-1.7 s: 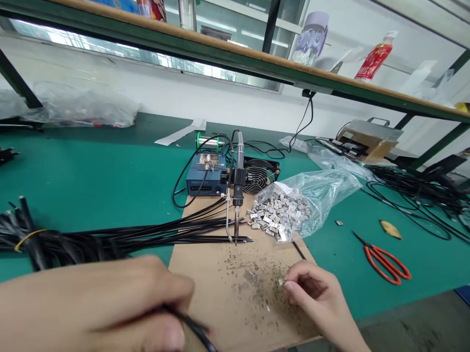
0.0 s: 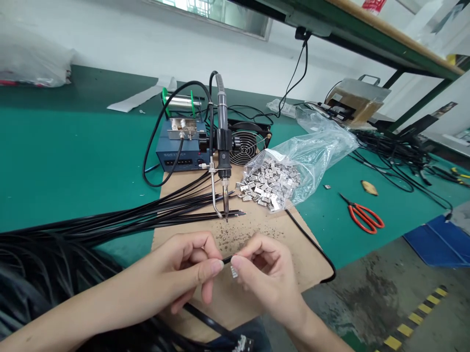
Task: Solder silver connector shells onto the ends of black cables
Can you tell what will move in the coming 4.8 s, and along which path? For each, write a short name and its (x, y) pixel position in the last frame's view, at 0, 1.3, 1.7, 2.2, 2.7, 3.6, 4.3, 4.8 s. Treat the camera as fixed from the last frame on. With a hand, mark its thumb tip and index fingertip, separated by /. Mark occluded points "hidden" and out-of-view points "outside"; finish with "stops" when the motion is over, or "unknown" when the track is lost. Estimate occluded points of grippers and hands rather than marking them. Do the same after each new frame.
black cable: (224, 261) (220, 262) (190, 238) (199, 227) stops
silver connector shell: (234, 272) (224, 273) (256, 239) (228, 224) (231, 220) stops
left hand: (231, 269)/(214, 278) (229, 271)/(206, 285) (214, 239)/(195, 247) (220, 224)/(211, 234) stops
right hand: (223, 266)/(240, 270) (221, 267)/(233, 278) (254, 242)/(253, 243) (225, 229)/(229, 222) (226, 228)/(231, 220) (225, 228)/(231, 220) (225, 228)/(232, 220) (226, 220)/(232, 219)

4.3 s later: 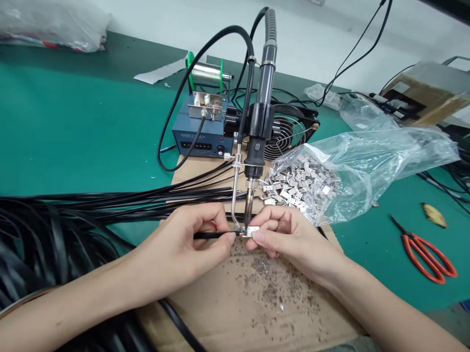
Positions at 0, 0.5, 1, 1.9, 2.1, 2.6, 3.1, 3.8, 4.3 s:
right hand: (244, 245)/(253, 232) (248, 234)/(253, 231) (243, 245)/(252, 229) (248, 237)/(253, 229) (248, 236)/(253, 230) (245, 236)/(251, 228) stops

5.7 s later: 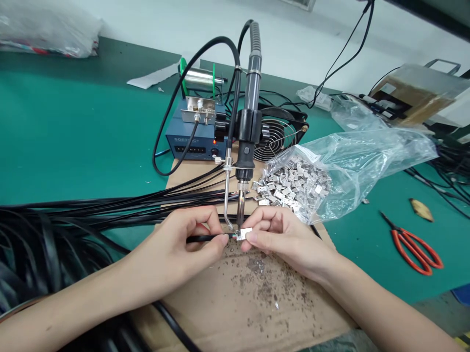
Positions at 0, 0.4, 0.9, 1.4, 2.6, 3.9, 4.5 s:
right hand: (239, 243)/(244, 232) (235, 246)/(243, 232) (229, 252)/(240, 235) (236, 239)/(239, 233) stops

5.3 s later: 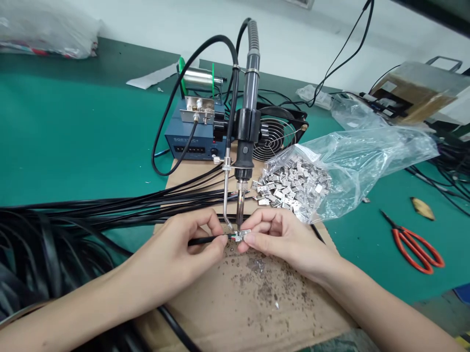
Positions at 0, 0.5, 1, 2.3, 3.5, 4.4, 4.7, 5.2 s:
left hand: (230, 240)/(221, 248) (233, 239)/(226, 250) (232, 239)/(224, 248) (229, 244)/(223, 254) (231, 241)/(224, 252) (234, 245)/(225, 256) (234, 245)/(226, 259) (234, 240)/(227, 251)
right hand: (236, 239)/(242, 234) (238, 238)/(243, 235) (235, 242)/(244, 238) (236, 253)/(242, 236) (242, 240)/(245, 235) (238, 250)/(244, 241) (239, 258)/(245, 241) (238, 243)/(244, 236)

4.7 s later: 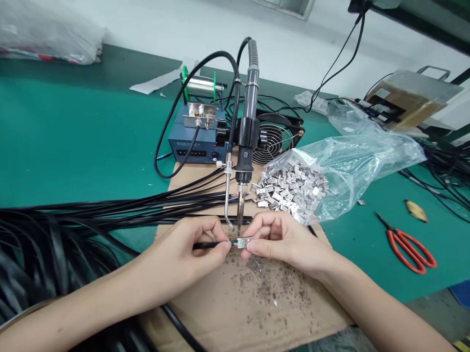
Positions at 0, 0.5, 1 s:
right hand: (240, 256)/(245, 241) (238, 242)/(244, 235) (241, 238)/(244, 236)

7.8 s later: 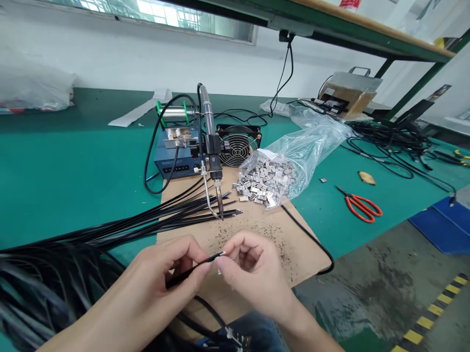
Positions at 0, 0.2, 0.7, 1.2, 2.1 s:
black cable: (192, 270) (193, 270) (195, 261) (198, 226) (198, 232)
silver connector shell: (220, 270) (221, 270) (222, 261) (229, 218) (226, 219)
left hand: (210, 260)/(201, 281) (211, 259)/(203, 281) (218, 253)/(201, 272) (213, 221)/(208, 230) (216, 226)/(211, 236)
right hand: (205, 264)/(222, 261) (203, 267)/(225, 263) (213, 257)/(228, 251) (227, 224)/(229, 217) (222, 226)/(226, 219)

